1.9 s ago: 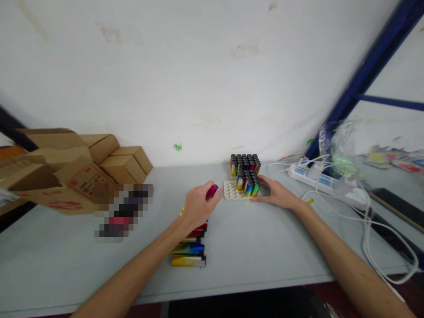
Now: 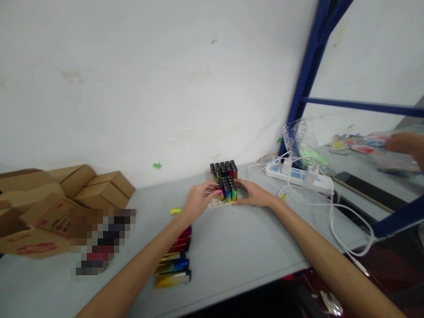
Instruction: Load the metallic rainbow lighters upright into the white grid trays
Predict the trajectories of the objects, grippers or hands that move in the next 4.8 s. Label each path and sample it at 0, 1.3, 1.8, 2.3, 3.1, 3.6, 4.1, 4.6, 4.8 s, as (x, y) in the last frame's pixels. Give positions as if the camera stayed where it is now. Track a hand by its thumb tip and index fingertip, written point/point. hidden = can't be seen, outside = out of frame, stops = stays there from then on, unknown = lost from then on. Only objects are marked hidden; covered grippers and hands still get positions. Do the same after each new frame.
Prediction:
green and gold lighter: (178, 211) (186, 206) (187, 200) (186, 205) (192, 204) (219, 194) (222, 195) stops
left hand: (222, 192)/(221, 189) (192, 207)/(189, 204) (198, 196)/(189, 207) (195, 201)/(188, 213) (201, 200)/(199, 205) (222, 197)/(221, 192) (224, 197)/(222, 192) (206, 203)/(204, 202) (179, 213)/(179, 213)

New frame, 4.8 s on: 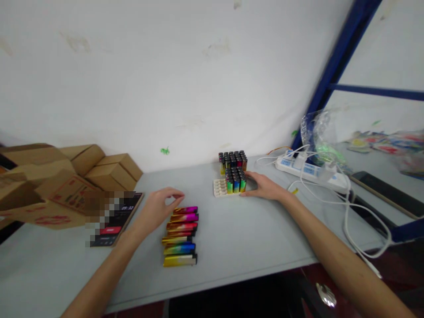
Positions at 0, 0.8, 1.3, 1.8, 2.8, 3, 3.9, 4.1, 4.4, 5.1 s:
magenta and gold lighter: (185, 210) (189, 207) (192, 189) (188, 197) (197, 182) (206, 175) (222, 177) stops
left hand: (186, 199)/(186, 198) (192, 208)/(192, 206) (201, 187)/(200, 193) (197, 194)/(190, 205) (203, 183)/(203, 182) (211, 175)/(211, 174) (225, 176)/(223, 174) (224, 179)/(223, 177) (220, 184)/(219, 179) (172, 200)/(170, 190)

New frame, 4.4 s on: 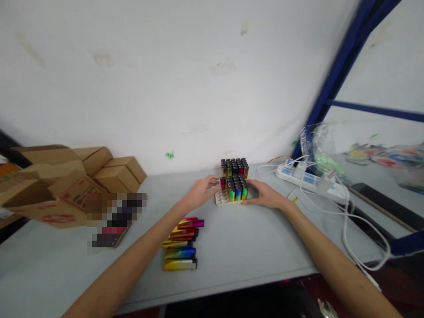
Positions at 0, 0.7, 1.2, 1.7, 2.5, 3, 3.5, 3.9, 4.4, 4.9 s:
magenta and gold lighter: (191, 224) (191, 224) (191, 224) (195, 215) (205, 195) (203, 194) (205, 190) (207, 188) (220, 183) (223, 183)
left hand: (222, 189)/(221, 184) (175, 203)/(173, 193) (175, 212)/(177, 200) (203, 217)/(204, 214) (208, 185)/(206, 201) (206, 186)/(205, 200) unknown

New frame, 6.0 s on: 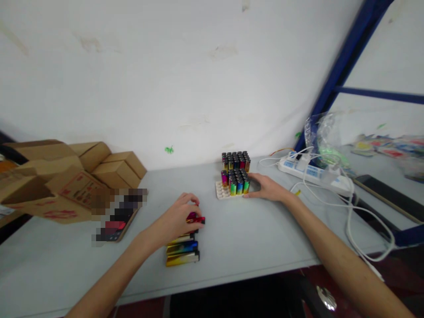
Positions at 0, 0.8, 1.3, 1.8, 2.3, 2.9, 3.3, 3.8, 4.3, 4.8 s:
red and gold lighter: (194, 220) (205, 182) (193, 185) (192, 185) (193, 187) (217, 177) (224, 181) stops
magenta and gold lighter: (191, 210) (191, 210) (191, 210) (191, 210) (191, 210) (191, 210) (191, 210) (191, 210) (188, 209) (200, 195)
left hand: (204, 226)/(202, 222) (211, 181)/(210, 184) (203, 178)/(197, 192) (201, 182)/(195, 193) (202, 184)/(196, 195) (222, 181)/(222, 177) (228, 184)/(223, 176) (224, 187)/(216, 179) (194, 212)/(194, 208) (207, 197)/(204, 194)

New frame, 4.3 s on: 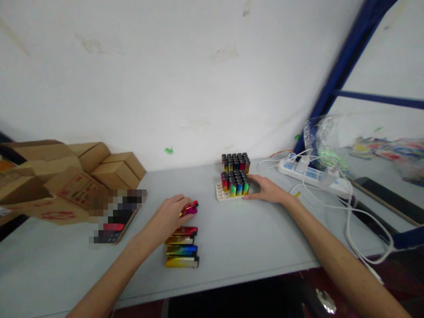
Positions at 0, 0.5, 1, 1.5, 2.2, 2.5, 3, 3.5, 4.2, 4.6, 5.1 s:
magenta and gold lighter: (188, 211) (200, 197) (202, 188) (194, 192) (198, 191) (208, 188) (224, 184) (226, 187) stops
red and gold lighter: (190, 204) (190, 204) (190, 204) (190, 204) (190, 204) (190, 204) (190, 204) (192, 197) (194, 188) (200, 190) (200, 191)
left hand: (194, 213)/(193, 210) (208, 199)/(204, 196) (204, 182)/(207, 190) (200, 184)/(196, 199) (202, 181)/(203, 196) (211, 178)/(217, 183) (228, 185)/(225, 179) (224, 190)/(219, 180) (202, 189)/(201, 189) (206, 182)/(212, 187) (204, 185)/(206, 199)

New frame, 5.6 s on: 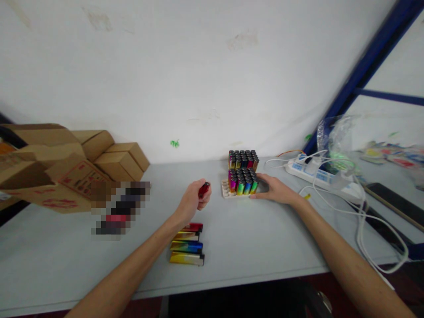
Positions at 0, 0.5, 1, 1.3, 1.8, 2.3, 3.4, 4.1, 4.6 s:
red and gold lighter: (203, 189) (204, 190) (205, 189) (210, 184) (229, 183) (231, 186) stops
red and gold lighter: (189, 227) (189, 227) (189, 227) (189, 227) (189, 227) (189, 227) (189, 227) (210, 207) (209, 206)
silver and gold lighter: (187, 258) (187, 258) (187, 258) (187, 258) (187, 258) (187, 258) (187, 258) (206, 229) (205, 234)
left hand: (208, 180)/(203, 197) (208, 180)/(204, 197) (208, 180)/(209, 195) (214, 174)/(222, 177) (236, 187)/(233, 180) (237, 190)/(238, 184) (203, 248)/(211, 218) (219, 229)/(226, 206) (215, 207)/(215, 204)

